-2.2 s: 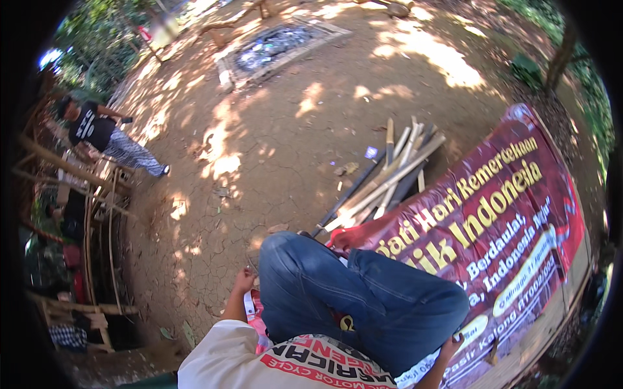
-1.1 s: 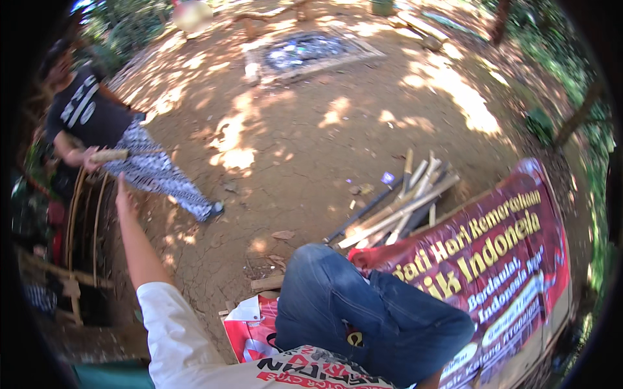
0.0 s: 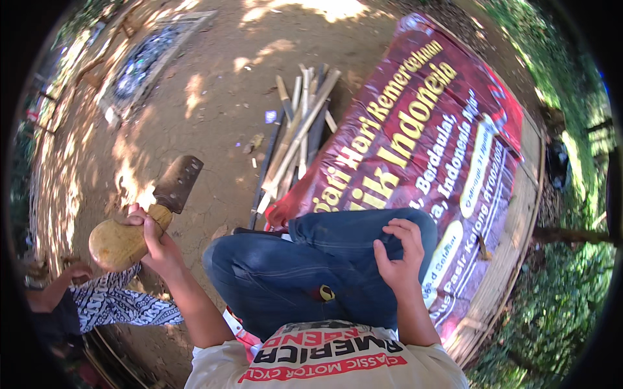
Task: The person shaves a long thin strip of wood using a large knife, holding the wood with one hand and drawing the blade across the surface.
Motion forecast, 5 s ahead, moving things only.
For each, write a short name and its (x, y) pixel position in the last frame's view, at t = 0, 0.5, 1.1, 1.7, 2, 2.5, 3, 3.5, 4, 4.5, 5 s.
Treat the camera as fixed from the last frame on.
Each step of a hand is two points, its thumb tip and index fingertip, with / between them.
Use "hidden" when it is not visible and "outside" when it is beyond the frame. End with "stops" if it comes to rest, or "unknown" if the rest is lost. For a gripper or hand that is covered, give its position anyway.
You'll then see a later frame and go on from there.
large knife with wooden handle: (161, 207) (227, 193) (221, 202) (229, 200) (238, 192) (244, 186) (325, 152) (339, 157) (337, 156) (346, 150) (383, 159)
black smartphone: hidden (417, 250) (416, 237) (420, 236) (421, 236) (421, 240) (426, 233) stops
left hand: (148, 220)/(137, 220) (224, 198)/(213, 194) (211, 203)/(204, 200) (213, 205)/(205, 197) (224, 202)/(218, 195) (228, 196)/(222, 189) (315, 216)/(317, 205) (347, 213)/(352, 204) (345, 213)/(347, 202) (354, 241)/(332, 201) (352, 232)/(348, 209)
right hand: (386, 242)/(395, 229) (404, 262)/(431, 252) (406, 249)/(433, 236) (408, 245)/(435, 235) (407, 246)/(435, 238) (408, 252)/(436, 246) (397, 225)/(405, 203) (342, 238)/(338, 222) (347, 223)/(340, 203) (340, 233)/(334, 209) (364, 201)/(361, 199)

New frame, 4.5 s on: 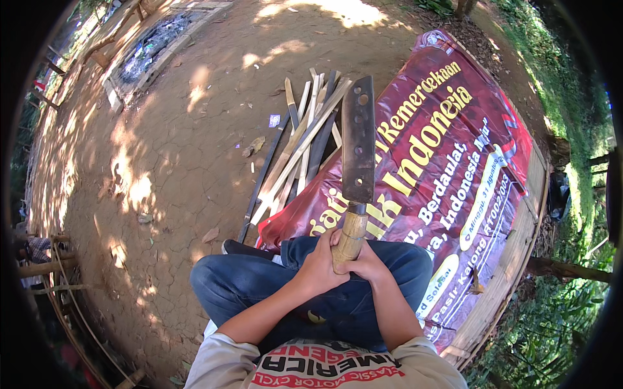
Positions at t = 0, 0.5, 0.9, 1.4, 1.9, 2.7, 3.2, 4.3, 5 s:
large knife with wooden handle: (357, 185) (396, 198) (419, 193) (429, 179) (413, 180) (395, 181) (382, 179) (384, 189) (384, 189)
long thin wood strip: (303, 146) (303, 146) (303, 146) (305, 147) (305, 145) (292, 139) (282, 111) (347, 211) (332, 193)
left hand: (351, 273)/(334, 230) (350, 262)/(349, 239) (319, 247)/(306, 214) (267, 215)/(254, 207) (275, 217)/(265, 207) (253, 184)/(236, 196) (199, 216)/(184, 232) (264, 317)/(257, 323) (250, 314)/(254, 336)
right hand: (338, 266)/(335, 240) (367, 235)/(364, 232) (369, 238)/(378, 228) (388, 219)/(398, 210) (381, 220)/(390, 210) (374, 207)/(379, 205) (358, 199)/(378, 198) (307, 256)/(311, 252) (303, 257)/(302, 251)

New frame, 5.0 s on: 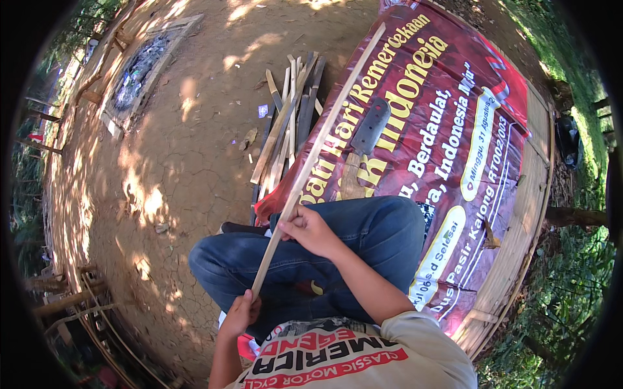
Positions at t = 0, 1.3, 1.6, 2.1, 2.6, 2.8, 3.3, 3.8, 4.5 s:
large knife with wooden handle: (362, 146) (353, 148) (356, 150) (355, 150) (355, 150) (355, 150) (355, 150) (357, 151) (387, 138)
long thin wood strip: (311, 160) (290, 150) (291, 144) (282, 138) (281, 145) (284, 148) (287, 149) (289, 157) (290, 174)
left hand: (246, 288)/(253, 311) (224, 290)/(227, 309) (224, 289)/(227, 306) (219, 291)/(225, 310) (218, 291)/(223, 311) (218, 291)/(223, 312) (219, 293)/(225, 312) (232, 300)/(233, 310) (234, 301)/(231, 311)
right hand: (281, 221)/(283, 217) (331, 175)/(350, 170) (332, 173)/(349, 167) (418, 229)/(442, 219) (406, 227)/(434, 221) (408, 228)/(434, 222) (417, 219)/(443, 216) (330, 184)/(358, 165) (354, 161)/(358, 161)

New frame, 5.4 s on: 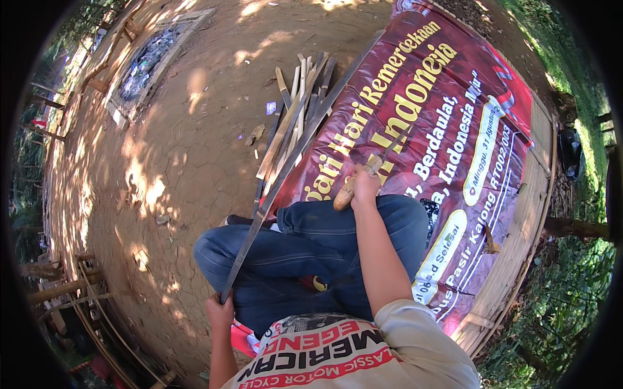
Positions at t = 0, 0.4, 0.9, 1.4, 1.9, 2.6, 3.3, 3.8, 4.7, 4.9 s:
large knife with wooden handle: (375, 162) (371, 151) (380, 126) (275, 205) (290, 204) (445, 113) (281, 196) (391, 57) (291, 162) (378, 54)
long thin wood strip: (292, 158) (286, 148) (290, 152) (307, 156) (305, 165) (315, 154) (281, 159) (301, 155) (287, 168) (299, 166)
right hand: (355, 166)/(359, 167) (342, 168)/(359, 169) (344, 158)/(361, 152) (320, 224)/(323, 207) (338, 213)/(337, 198) (442, 159)/(447, 150) (327, 194)/(325, 181) (406, 105)/(410, 95) (338, 164)/(340, 150) (403, 93)/(407, 82)

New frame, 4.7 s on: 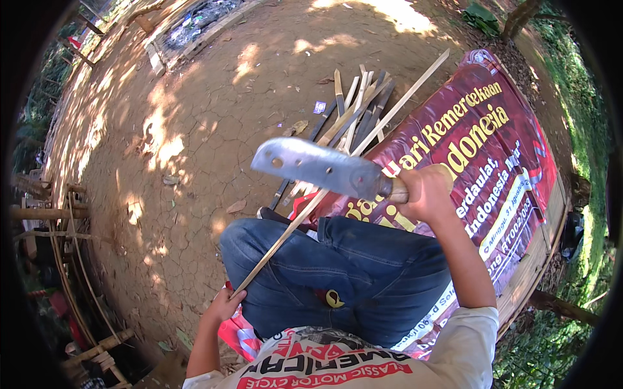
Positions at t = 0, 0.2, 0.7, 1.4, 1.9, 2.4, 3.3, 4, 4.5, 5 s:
large knife with wooden handle: (352, 177) (460, 105) (415, 149) (414, 102) (395, 135) (320, 188) (316, 208) (347, 168) (405, 148) (346, 184)
long thin wood strip: (336, 178) (348, 180) (351, 156) (342, 161) (321, 149) (318, 150) (337, 173) (337, 168) (353, 161) (343, 160)
left hand: (245, 293)/(235, 306) (245, 291)/(234, 303) (242, 289)/(239, 292) (244, 289)/(236, 295) (245, 292)/(240, 305) (246, 290)/(241, 301) (242, 295)/(233, 310) (243, 290)/(235, 308) (244, 289)/(234, 307) (245, 286)/(237, 303)
right hand: (403, 197)/(410, 185) (474, 152)/(480, 143) (435, 202)/(441, 192) (441, 145)/(447, 137) (414, 192)/(423, 182) (362, 202)/(368, 189) (360, 227)/(365, 214) (390, 191)/(395, 179) (432, 194)/(440, 184) (395, 201)/(398, 192)

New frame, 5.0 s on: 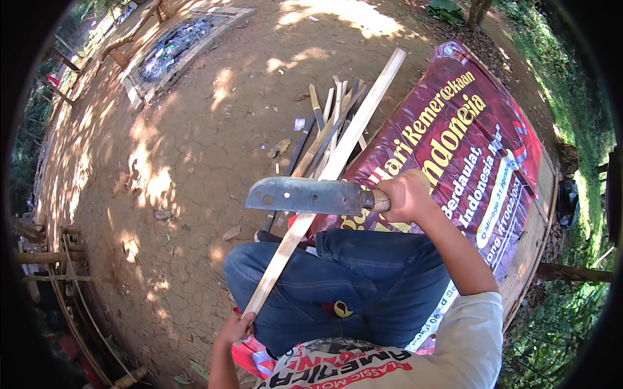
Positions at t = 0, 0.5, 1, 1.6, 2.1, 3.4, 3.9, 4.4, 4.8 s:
large knife with wooden handle: (336, 198) (449, 95) (337, 199) (451, 230) (438, 215) (428, 222) hidden hidden hidden
long thin wood strip: (329, 175) (341, 177) (330, 164) (336, 169) (335, 169) (347, 180) (345, 174) (345, 176) (337, 173)
right hand: (386, 207)/(386, 197) (461, 141)/(468, 136) (386, 213)/(388, 200) (451, 260)/(456, 255) (442, 254)/(446, 246) (433, 281)/(435, 277) (415, 317)/(423, 309) (405, 332)/(411, 328) (409, 337)/(415, 334)

